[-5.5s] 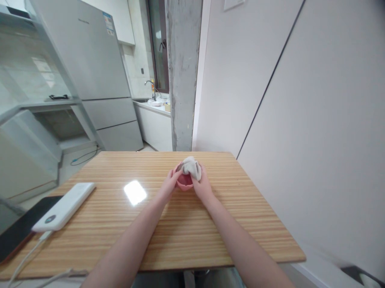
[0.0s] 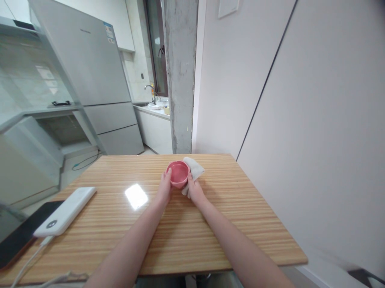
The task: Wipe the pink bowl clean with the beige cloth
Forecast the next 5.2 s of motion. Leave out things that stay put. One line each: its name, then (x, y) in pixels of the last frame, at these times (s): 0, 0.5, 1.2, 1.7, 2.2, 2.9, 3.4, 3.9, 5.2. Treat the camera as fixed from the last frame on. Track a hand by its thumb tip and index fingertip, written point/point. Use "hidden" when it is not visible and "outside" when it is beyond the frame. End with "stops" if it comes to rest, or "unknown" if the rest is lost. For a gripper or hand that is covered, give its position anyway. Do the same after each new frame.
pink bowl: (179, 174) (180, 175) (174, 173) (177, 176) (177, 175) (179, 175) (177, 175) (176, 174) (229, 171)
beige cloth: hidden (195, 172) (187, 186) (189, 186) (189, 186) (190, 185) (193, 180) (184, 192) (180, 187)

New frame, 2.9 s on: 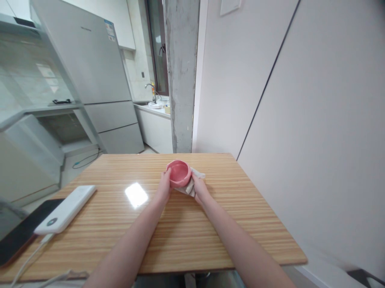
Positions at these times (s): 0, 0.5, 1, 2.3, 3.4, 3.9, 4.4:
pink bowl: (179, 174) (177, 174) (176, 173) (229, 170) (233, 173) stops
beige cloth: (190, 184) (193, 179) (184, 191) (180, 186) (182, 187) (184, 183) (188, 185)
left hand: (173, 168)/(173, 169) (168, 169)/(172, 167) (167, 168)/(170, 166) (189, 179)/(189, 179) (176, 181)/(173, 170) (185, 177)/(179, 169) unknown
right hand: (191, 170)/(187, 171) (193, 167)/(190, 169) (187, 174)/(189, 170) (238, 167)/(241, 165) (221, 165)/(222, 157) (181, 177)/(186, 176) (192, 168)/(193, 171)

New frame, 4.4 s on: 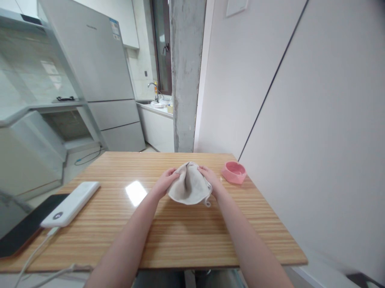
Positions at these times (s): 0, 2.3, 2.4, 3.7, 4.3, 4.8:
beige cloth: (189, 184) (182, 180) (179, 182) (179, 176) stops
right hand: (195, 167)/(195, 170) (206, 170)/(203, 169) (207, 169)/(206, 164) (203, 179)/(198, 169) (201, 178)/(199, 178) (198, 187)/(195, 188)

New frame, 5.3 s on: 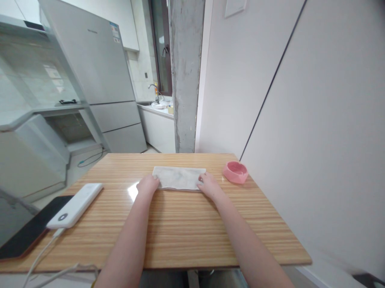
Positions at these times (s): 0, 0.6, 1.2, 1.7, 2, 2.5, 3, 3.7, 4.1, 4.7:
pink bowl: (236, 172) (236, 172) (236, 172) (236, 172) (236, 172) (236, 172) (236, 172) (236, 170) (197, 168) (139, 165)
beige cloth: (179, 178) (184, 174) (184, 179) (236, 203) (255, 204) stops
left hand: (157, 180)/(154, 181) (189, 183)/(193, 174) (171, 179)/(173, 173) (190, 187)/(192, 188) (190, 187)/(193, 189) unknown
right hand: (198, 185)/(199, 181) (197, 173)/(194, 173) (193, 177)/(194, 166) (217, 203)/(219, 203) (232, 195)/(236, 200) (187, 190)/(177, 182) (194, 182)/(186, 177) (230, 171)/(229, 172) (197, 179)/(195, 178) (192, 178)/(191, 166)

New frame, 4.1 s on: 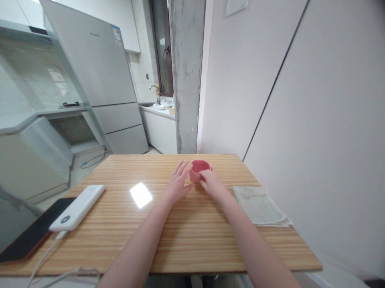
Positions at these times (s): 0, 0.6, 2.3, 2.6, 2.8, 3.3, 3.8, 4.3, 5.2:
pink bowl: (200, 170) (141, 166) (135, 175) (135, 175) (135, 175) (135, 175) (135, 175) (135, 175) (192, 176)
beige cloth: (260, 206) (260, 206) (196, 199) (124, 211) (120, 214) (112, 216) stops
left hand: (193, 184)/(193, 169) (148, 171)/(144, 172) (173, 190)/(182, 184) (111, 208)/(121, 200) (110, 205)/(115, 198) (195, 189)/(198, 182) (193, 189)/(197, 187) (162, 168)/(158, 158) (197, 187)/(196, 185)
right hand: (200, 180)/(198, 179) (195, 179)/(194, 167) (203, 179)/(195, 177) (195, 182)/(189, 182) (194, 187)/(188, 188) (194, 182)/(187, 176) (194, 186)/(187, 183) (197, 179)/(193, 165) (204, 168)/(200, 165)

